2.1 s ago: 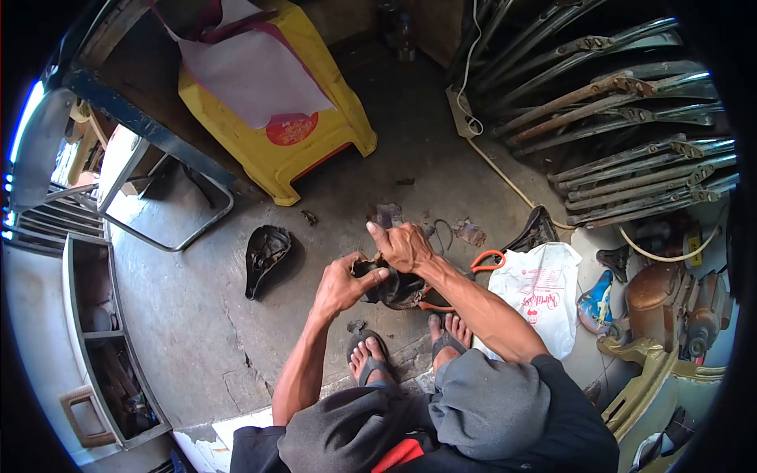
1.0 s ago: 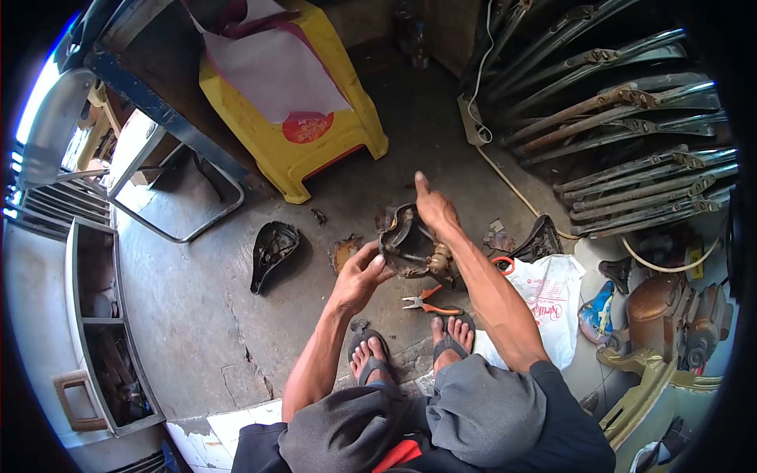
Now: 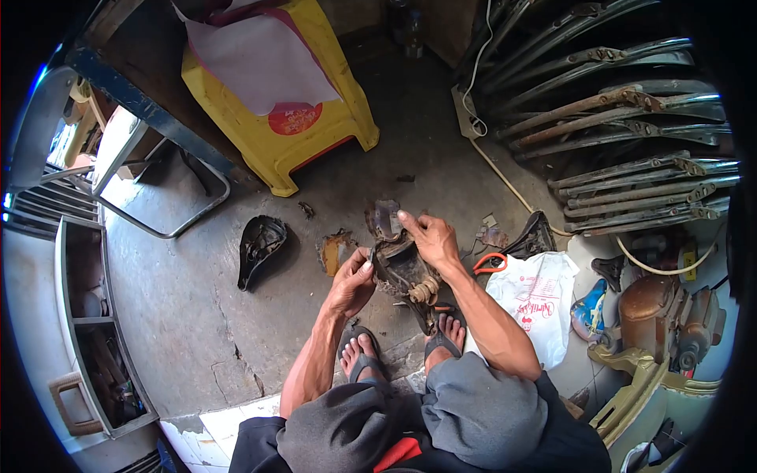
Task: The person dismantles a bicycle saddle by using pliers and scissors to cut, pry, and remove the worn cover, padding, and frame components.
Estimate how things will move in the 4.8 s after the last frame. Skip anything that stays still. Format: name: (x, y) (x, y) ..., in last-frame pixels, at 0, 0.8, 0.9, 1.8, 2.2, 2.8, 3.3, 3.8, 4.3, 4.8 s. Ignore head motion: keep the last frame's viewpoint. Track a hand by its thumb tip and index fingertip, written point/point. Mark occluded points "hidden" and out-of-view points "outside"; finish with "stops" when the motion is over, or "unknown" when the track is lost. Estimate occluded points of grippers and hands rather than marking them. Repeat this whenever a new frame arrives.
worn bicycle saddle with yellow foam: (406, 272) (400, 280) (398, 283) (381, 271) (344, 266) (397, 274) (411, 282) (426, 297) stops
left hand: (368, 265)/(375, 254) (360, 254)/(375, 241) (360, 255)/(375, 244) (337, 234)/(354, 235) (291, 236)/(310, 256) (384, 263)/(373, 259) (406, 255)/(396, 253) (412, 277)/(405, 272) (415, 304)/(408, 301) (405, 306)/(401, 301)
right hand: (400, 213)/(418, 237) (407, 224)/(404, 228) (407, 228)/(407, 232) (395, 216)/(398, 233) (376, 229)/(379, 237) (408, 223)/(414, 229) (390, 231)/(407, 240) (397, 247)/(414, 259) (406, 246)/(420, 260) (403, 245)/(415, 255)

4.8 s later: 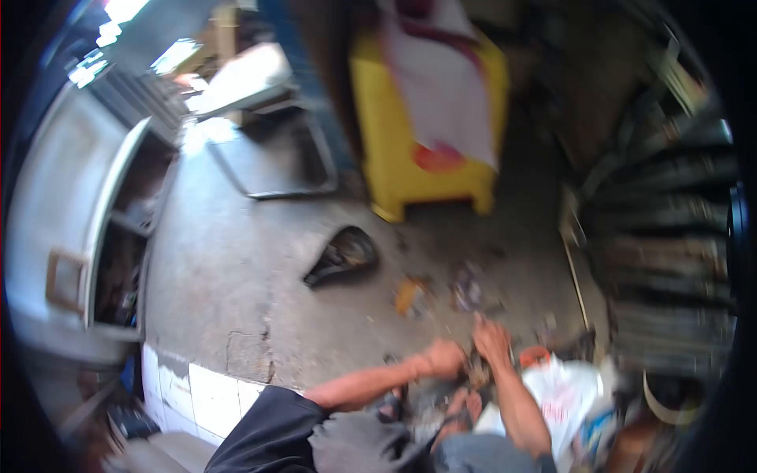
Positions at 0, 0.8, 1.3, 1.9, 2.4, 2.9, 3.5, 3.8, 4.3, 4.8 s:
worn bicycle saddle with yellow foam: (475, 369) (489, 294) (476, 330) (456, 326) (450, 319) (422, 309) (410, 305) (413, 308) (427, 304) (407, 296)
orange-handled pliers: (502, 367) (502, 367) (502, 367) (502, 367) (492, 366) (485, 366) (504, 353) (495, 353) (500, 335) (501, 345)
left hand: (453, 369)/(451, 363) (468, 332)/(472, 320) (428, 322)/(412, 313) (438, 293)/(455, 304) (440, 294)/(445, 294) (395, 285)/(413, 282) (377, 279)/(400, 274) (377, 278)/(405, 277) (395, 278)/(415, 281) (371, 272)/(392, 270)
right hand: (478, 315)/(481, 328) (505, 233)/(492, 260) (522, 286)/(515, 307) (498, 313)/(481, 323) (479, 328)/(489, 327) (477, 371)/(488, 362) (479, 372)/(463, 369) (474, 359)/(453, 371) (474, 347)/(484, 344) (486, 347)/(474, 349)

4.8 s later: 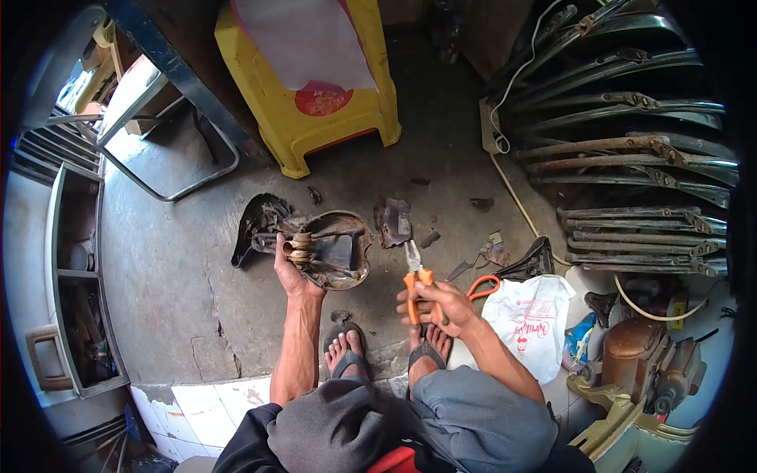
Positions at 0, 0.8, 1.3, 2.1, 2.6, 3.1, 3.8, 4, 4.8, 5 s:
worn bicycle saddle with yellow foam: (323, 248) (334, 246) (319, 244) (330, 248) (328, 263) (333, 264) (335, 269) (340, 270) (344, 280) (346, 284)
orange-handled pliers: (419, 279) (402, 268) (403, 282) (416, 278) (409, 282) (406, 278) (421, 271) (410, 287) (398, 292) (397, 295)
left hand: (280, 235)/(299, 226) (284, 238)/(305, 231) (268, 237)/(289, 224) (284, 235)/(302, 231) (294, 228)/(318, 223) (300, 227)/(324, 229) (314, 234)/(328, 239) (316, 236)/(330, 240) (320, 241)/(335, 249) (325, 245)/(339, 254)
right hand: (421, 282)/(410, 285) (399, 280)/(412, 276) (396, 300)/(402, 293) (406, 287)/(418, 282) (410, 288)/(416, 304) (402, 293)/(416, 288) (420, 283)/(430, 274) (406, 299)/(410, 292) (393, 302)/(405, 306) (397, 306)/(407, 294)

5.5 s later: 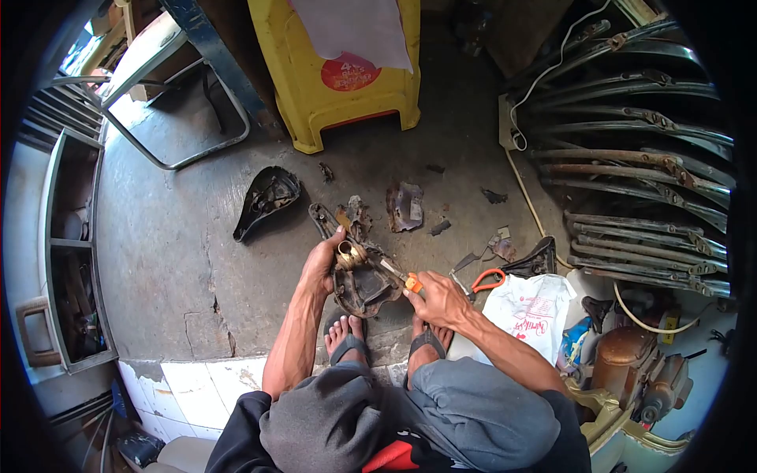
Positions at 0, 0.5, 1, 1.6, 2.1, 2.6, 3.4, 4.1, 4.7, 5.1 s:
worn bicycle saddle with yellow foam: (357, 270) (348, 255) (344, 253) (349, 249) (338, 241) (330, 241) (348, 240) (340, 242) (351, 242) (335, 233)
orange-handled pliers: (409, 283) (424, 287) (419, 288) (403, 302) (407, 295) (400, 289) (376, 294) (396, 291) (390, 301) (392, 300)
left hand: (339, 227)/(352, 236) (322, 220)/(338, 225) (315, 220)/(333, 222) (319, 216)/(334, 221) (303, 214)/(325, 216) (286, 217)/(309, 213) (300, 220)/(328, 213) (299, 225)/(320, 217) (307, 222)/(332, 218) (290, 218)/(312, 208)
right hand: (408, 295)/(421, 290) (426, 294)/(431, 281) (427, 310)/(430, 292) (405, 304)/(405, 314) (403, 308)/(409, 299) (412, 293)/(399, 308) (375, 314)/(381, 293) (396, 310)/(401, 291) (386, 314)/(389, 304) (391, 308)/(383, 310)

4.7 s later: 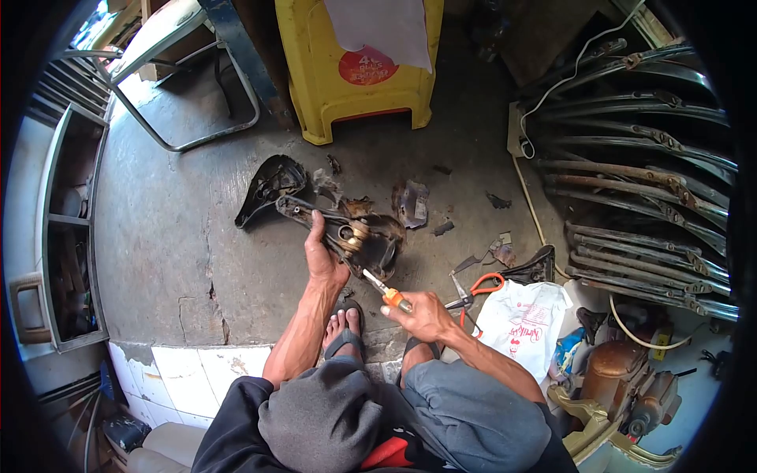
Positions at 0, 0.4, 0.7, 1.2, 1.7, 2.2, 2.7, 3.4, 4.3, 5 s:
worn bicycle saddle with yellow foam: (357, 235) (341, 226) (354, 228) (378, 240) (399, 259) (416, 261) (415, 257) (441, 259) (388, 224) (403, 230)
orange-handled pliers: (392, 297) (395, 296) (385, 287) (393, 302) (436, 283) (449, 289) (468, 262) (486, 281) (424, 271) (422, 272)
left hand: (314, 212)/(339, 210) (297, 207)/(320, 199) (307, 207)/(337, 200) (337, 203)/(355, 198) (387, 267)/(393, 276) (426, 244)/(406, 227) (403, 248)/(406, 256) (429, 265)/(423, 254) (372, 218)/(366, 215) (397, 234)/(390, 226)
right hand: (387, 310)/(390, 301) (395, 304)/(385, 306) (384, 305)/(390, 284) (386, 312)/(385, 317) (437, 299)/(441, 288) (457, 302)/(460, 293) (461, 275)/(470, 271) (480, 283)/(487, 295) (422, 280)/(427, 271) (420, 286)/(427, 288)

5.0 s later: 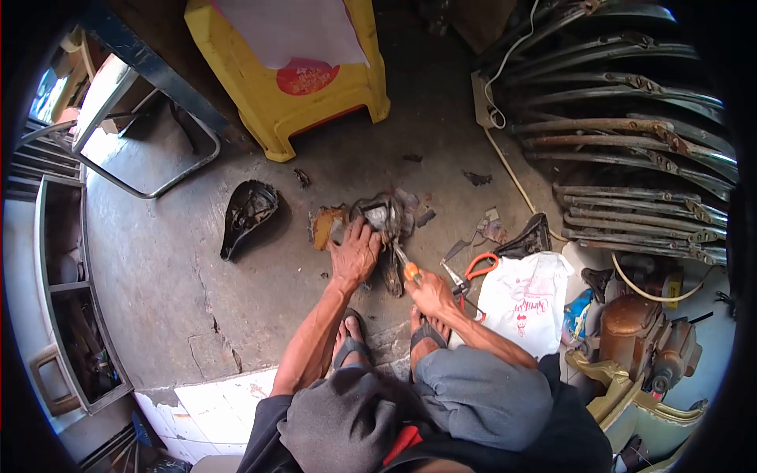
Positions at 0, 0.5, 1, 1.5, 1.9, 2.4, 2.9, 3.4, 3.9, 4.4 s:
worn bicycle saddle with yellow foam: (382, 231) (374, 252) (364, 223) (316, 201) (316, 212) (217, 226) (269, 236) (298, 230) (246, 213) (296, 239)
orange-handled pliers: (409, 270) (394, 270) (390, 258) (410, 259) (365, 244) (407, 285) (385, 266) (360, 274) (394, 304) (373, 266)
left hand: (376, 236)/(368, 229) (393, 225)/(363, 196) (352, 188)/(333, 185) (292, 167)/(263, 161) (304, 187)/(260, 181) (195, 195)/(190, 197) (236, 225)/(234, 175) (311, 231)/(277, 175) (222, 198)/(201, 199) (274, 225)/(257, 172)
right hand: (409, 285)/(418, 284) (399, 284)/(406, 269) (392, 280)/(404, 273) (413, 280)/(416, 266) (367, 267)/(377, 249) (399, 318)/(401, 303) (385, 286)/(391, 264) (356, 297)/(372, 276) (391, 326)/(402, 312) (382, 287)/(381, 259)

